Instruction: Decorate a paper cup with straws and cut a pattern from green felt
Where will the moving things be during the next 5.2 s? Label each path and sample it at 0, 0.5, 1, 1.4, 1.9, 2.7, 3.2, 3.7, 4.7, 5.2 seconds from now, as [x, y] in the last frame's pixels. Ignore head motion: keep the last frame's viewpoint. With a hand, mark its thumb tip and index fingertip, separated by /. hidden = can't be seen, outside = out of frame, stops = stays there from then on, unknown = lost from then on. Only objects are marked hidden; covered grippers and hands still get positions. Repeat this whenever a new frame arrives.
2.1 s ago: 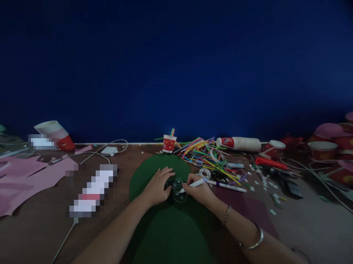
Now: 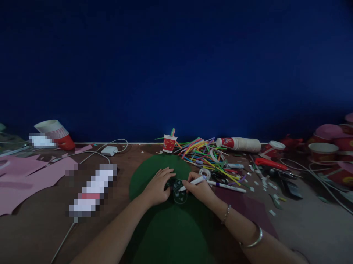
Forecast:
white marker pen: [193, 183] [193, 183] [193, 183] [193, 183] [192, 183] [192, 183] [191, 184] [191, 184] [201, 180] [202, 179]
right hand: [183, 181]/[189, 185] [183, 181]/[189, 185] [182, 182]/[189, 185] [183, 181]/[189, 185] [181, 182]/[188, 185] [181, 182]/[187, 185] [180, 185]/[187, 187] [180, 183]/[187, 186] [189, 176]/[195, 182] [191, 174]/[197, 182]

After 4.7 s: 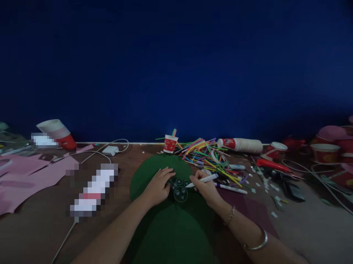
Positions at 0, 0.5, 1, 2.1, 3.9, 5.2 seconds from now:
white marker pen: [202, 181] [203, 179] [204, 178] [231, 162] [193, 165] [186, 155]
left hand: [167, 185]/[176, 175] [167, 186]/[176, 174] [168, 182]/[174, 170] [169, 178]/[174, 175] [176, 164]/[177, 174] [174, 158]/[177, 167]
right hand: [190, 177]/[196, 183] [191, 175]/[197, 182] [191, 174]/[198, 180] [219, 153]/[212, 152] unknown

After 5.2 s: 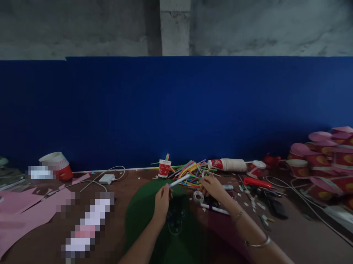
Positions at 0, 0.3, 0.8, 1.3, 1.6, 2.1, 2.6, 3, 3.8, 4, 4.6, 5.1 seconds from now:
white marker pen: [179, 181] [186, 187] [192, 183] [193, 184] [193, 184] [193, 184] [193, 184] [193, 184] [193, 184] [193, 184] hidden hidden
green felt sheet: [167, 231] [167, 231] [167, 231] [156, 215] [156, 217] [153, 226] [153, 224] [152, 223] [157, 231] [159, 231] [157, 226] [154, 214]
black-handled scissors: [208, 198] [207, 197] [209, 194] [213, 222] [205, 226] [199, 229] [193, 229] [194, 230] [213, 211] [196, 202] [203, 198] [197, 214]
left hand: [169, 184]/[173, 193] [179, 186]/[181, 195] [184, 183]/[185, 175] [177, 239]/[178, 230] [176, 236]/[178, 230] [178, 216]/[188, 235] unknown
right hand: [198, 181]/[200, 186] [212, 197]/[206, 195] [215, 199]/[209, 196] [215, 227]/[213, 230] [204, 223]/[205, 232] [198, 227]/[198, 237] [193, 225]/[191, 234] [194, 228]/[194, 237] [203, 210]/[207, 207] [190, 207]/[191, 198] [194, 202]/[199, 195] [199, 224]/[196, 219]

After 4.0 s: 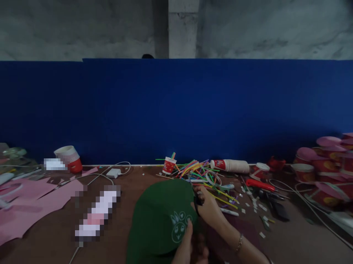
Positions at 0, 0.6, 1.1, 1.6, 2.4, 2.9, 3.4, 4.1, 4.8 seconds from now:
green felt sheet: [162, 222] [160, 217] [157, 205] [158, 205] [158, 206] [158, 205] [158, 206] [159, 207] [161, 206]
black-handled scissors: [198, 198] [205, 194] [198, 207] [184, 213] [189, 213] [193, 209] [196, 205] [200, 205] [194, 199]
left hand: [191, 220]/[205, 247] [181, 213]/[186, 230] [166, 204]/[170, 218] [173, 198]/[178, 215] [173, 198]/[176, 213] [175, 200]/[177, 209] [179, 203]/[178, 202] [182, 204]/[181, 205] [181, 204]/[179, 205]
right hand: [192, 203]/[193, 194] [196, 197]/[201, 192] [200, 217]/[197, 213] [181, 215]/[181, 219] [181, 216]/[184, 214] [185, 212]/[188, 211] [191, 208]/[193, 212] [196, 212]/[197, 215] [191, 202]/[194, 209]

